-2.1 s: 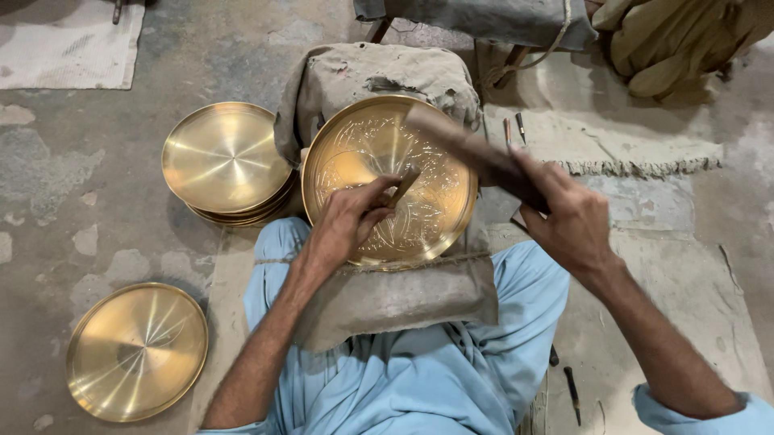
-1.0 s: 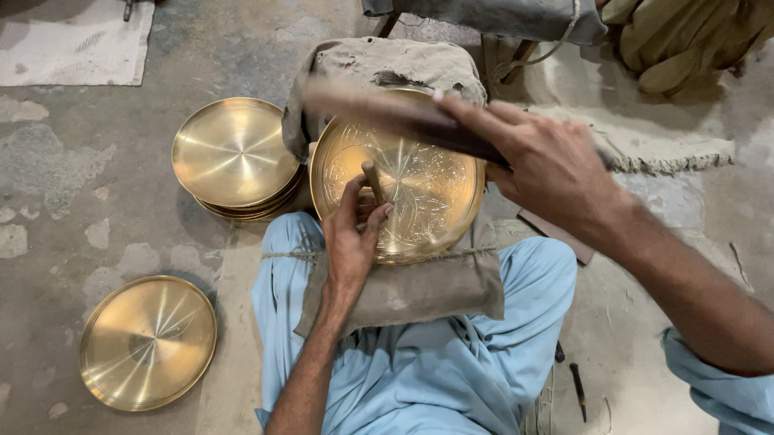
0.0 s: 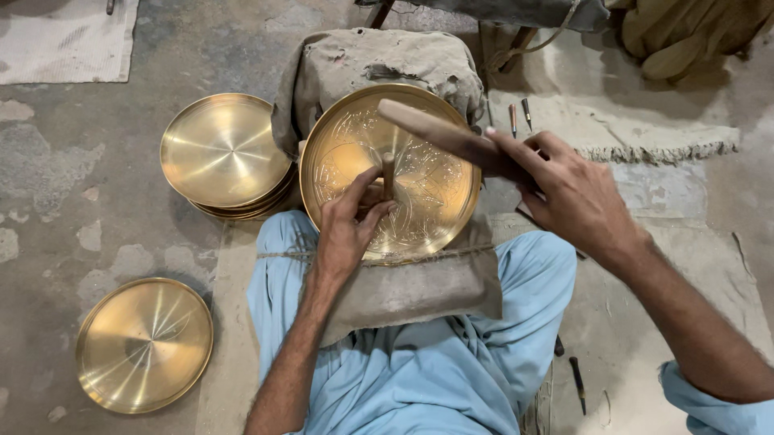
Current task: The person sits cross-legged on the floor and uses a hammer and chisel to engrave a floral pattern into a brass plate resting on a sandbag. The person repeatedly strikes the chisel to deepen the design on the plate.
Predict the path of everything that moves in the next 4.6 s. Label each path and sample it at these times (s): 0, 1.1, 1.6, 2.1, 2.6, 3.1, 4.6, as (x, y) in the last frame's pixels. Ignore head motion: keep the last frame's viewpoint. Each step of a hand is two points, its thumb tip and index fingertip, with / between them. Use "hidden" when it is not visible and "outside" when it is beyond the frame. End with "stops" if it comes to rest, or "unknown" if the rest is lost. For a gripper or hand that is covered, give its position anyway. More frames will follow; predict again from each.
long wooden mallet stick: (481, 151) (482, 173) (527, 148) (541, 177) (503, 182) (497, 169) (468, 134)
small engraving chisel: (388, 180) (412, 190) (417, 195) (428, 200) (399, 181) (380, 180) (396, 185)
left hand: (390, 204)/(384, 169) (398, 213)/(409, 174) (398, 218)/(417, 177) (400, 215)/(429, 181) (396, 202)/(399, 165) (387, 206)/(373, 168) (392, 213)/(390, 176)
right hand: (523, 189)/(495, 132) (514, 198)/(506, 161) (515, 206)/(527, 175) (511, 217)/(523, 200) (523, 228)/(528, 195) (523, 198)/(502, 150) (509, 184)/(498, 120)

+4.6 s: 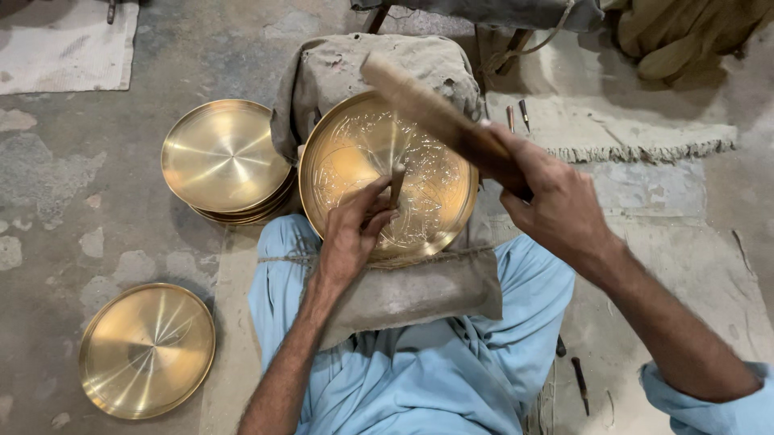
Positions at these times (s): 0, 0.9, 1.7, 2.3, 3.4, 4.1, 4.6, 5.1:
long wooden mallet stick: (466, 137) (498, 146) (481, 222) (545, 204) (488, 200) (500, 115) (480, 139) (505, 159)
small engraving chisel: (395, 188) (409, 195) (421, 223) (428, 212) (425, 210) (387, 194) stops
left hand: (391, 216)/(389, 179) (398, 220)/(408, 183) (401, 227)/(436, 210) (399, 225)/(432, 196) (393, 215)/(422, 194) (385, 217)/(383, 179) stops
right hand: (507, 186)/(495, 122) (519, 199)/(519, 144) (509, 234)/(513, 214) (519, 231)/(537, 212) (520, 224)/(516, 200) (509, 173)/(523, 108) (517, 153)/(483, 108) (537, 175)/(491, 134)

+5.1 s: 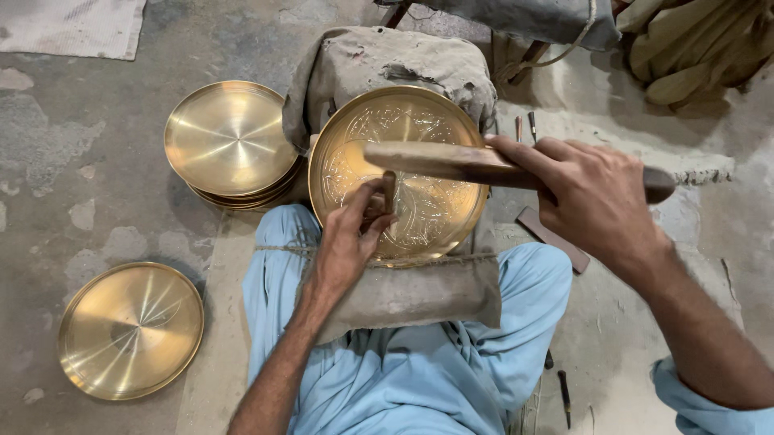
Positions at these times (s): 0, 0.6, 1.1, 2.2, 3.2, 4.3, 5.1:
long wooden mallet stick: (514, 168) (529, 168) (495, 140) (492, 149) (501, 157) (510, 159) (524, 144)
small engraving chisel: (388, 196) (417, 204) (399, 194) (376, 199) (380, 202) (391, 170) (422, 171)
left hand: (391, 215)/(391, 182) (400, 229)/(418, 187) (391, 216)/(396, 184) (391, 218)/(370, 190) (393, 221)/(376, 194) (402, 195)/(382, 147) (413, 197)/(420, 161)
right hand: (543, 187)/(502, 142) (550, 217)/(558, 158) (534, 190)/(524, 123) (518, 149)/(458, 121) (525, 154)/(458, 131) (482, 243)/(485, 230) (560, 189)/(558, 129)

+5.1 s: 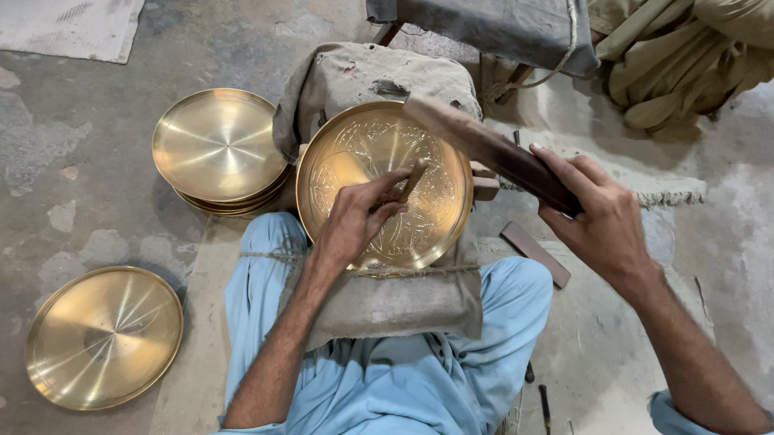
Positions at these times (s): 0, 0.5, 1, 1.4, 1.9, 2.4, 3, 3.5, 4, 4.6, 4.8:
long wooden mallet stick: (508, 161) (508, 157) (506, 163) (505, 149) (480, 147) (420, 154) (503, 158) (464, 148) (444, 155) (512, 152) (497, 154)
small engraving chisel: (410, 184) (412, 183) (408, 186) (411, 191) (389, 187) (362, 204) (364, 207) (361, 210) (362, 209) (384, 192) (388, 190)
left hand: (400, 208)/(408, 173) (401, 208)/(410, 171) (403, 210)/(407, 175) (403, 213)/(411, 177) (393, 211)/(385, 178) (384, 214)/(364, 197) (389, 215)/(367, 205) (386, 219)/(366, 210) (386, 215)/(365, 200) (394, 213)/(378, 187) (393, 211)/(385, 184)
right hand: (542, 205)/(540, 148) (536, 197)/(532, 140) (541, 194)/(529, 139) (535, 197)/(529, 136) (519, 179)/(494, 126) (460, 165)/(415, 118) (501, 161)/(440, 140) (482, 159)/(436, 120) (467, 153)/(418, 118) (523, 155)/(476, 131) (516, 173)/(492, 130)

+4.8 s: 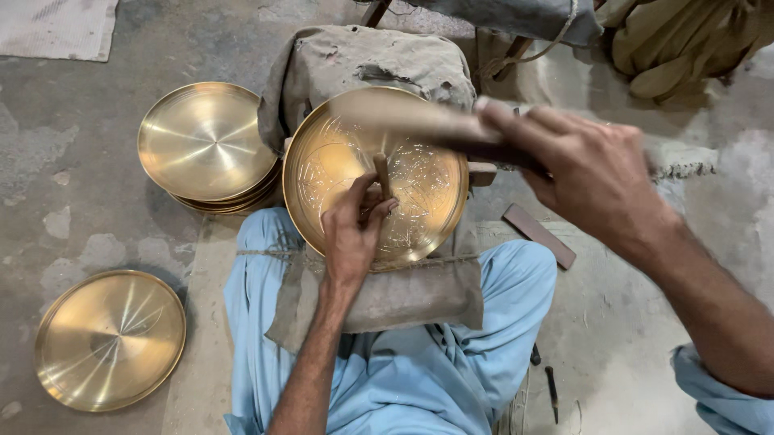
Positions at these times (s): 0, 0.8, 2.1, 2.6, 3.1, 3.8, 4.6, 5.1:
long wooden mallet stick: (493, 137) (501, 177) (472, 140) (495, 150) (482, 146) (499, 156) (480, 126) (455, 132)
small engraving chisel: (383, 179) (414, 186) (396, 183) (414, 190) (406, 189) (391, 184) (395, 186) (377, 189)
left hand: (389, 200)/(380, 173) (399, 208)/(408, 172) (395, 210)/(390, 174) (403, 212)/(412, 175) (399, 213)/(402, 175) (388, 209)/(385, 173) (391, 209)/(391, 175) (389, 210)/(375, 179)
right hand: (514, 155)/(487, 111) (530, 210)/(511, 158) (515, 180)/(497, 121) (524, 193)/(517, 136) (524, 189)/(503, 134) (532, 173)/(496, 127) (521, 155)/(510, 96) (498, 147)/(464, 100)

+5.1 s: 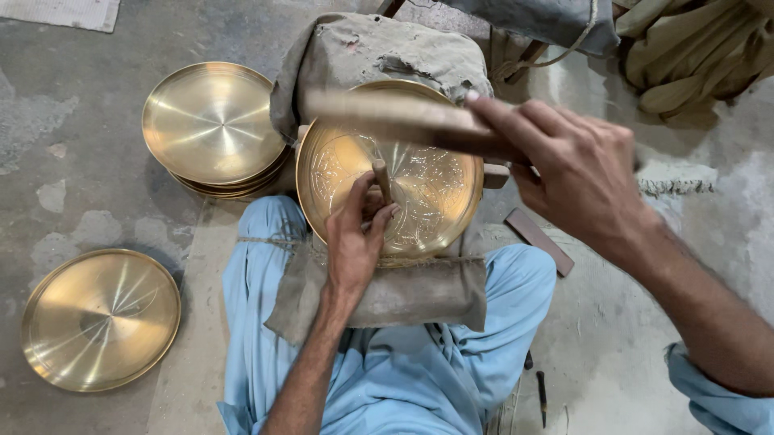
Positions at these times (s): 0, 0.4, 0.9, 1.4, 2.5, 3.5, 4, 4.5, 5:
long wooden mallet stick: (469, 132) (486, 148) (479, 159) (490, 134) (519, 163) (518, 169) (529, 178) (533, 173) (527, 160)
small engraving chisel: (383, 184) (375, 192) (366, 201) (395, 179) (420, 185) (410, 187) (407, 187) (409, 187) (400, 185)
left hand: (394, 206)/(382, 173) (387, 207)/(370, 177) (391, 211)/(369, 200) (398, 201)/(394, 170) (406, 208)/(419, 171) (404, 210)/(408, 173) (398, 210)/(402, 170) (403, 211)/(406, 175) (398, 209)/(393, 177)
right hand: (511, 150)/(481, 100) (498, 152)/(440, 123) (484, 163)/(434, 132) (529, 157)/(499, 102) (551, 191)/(549, 140) (559, 194)/(541, 144) (550, 192)/(525, 153) (560, 195)/(541, 151) (560, 187)/(532, 135)

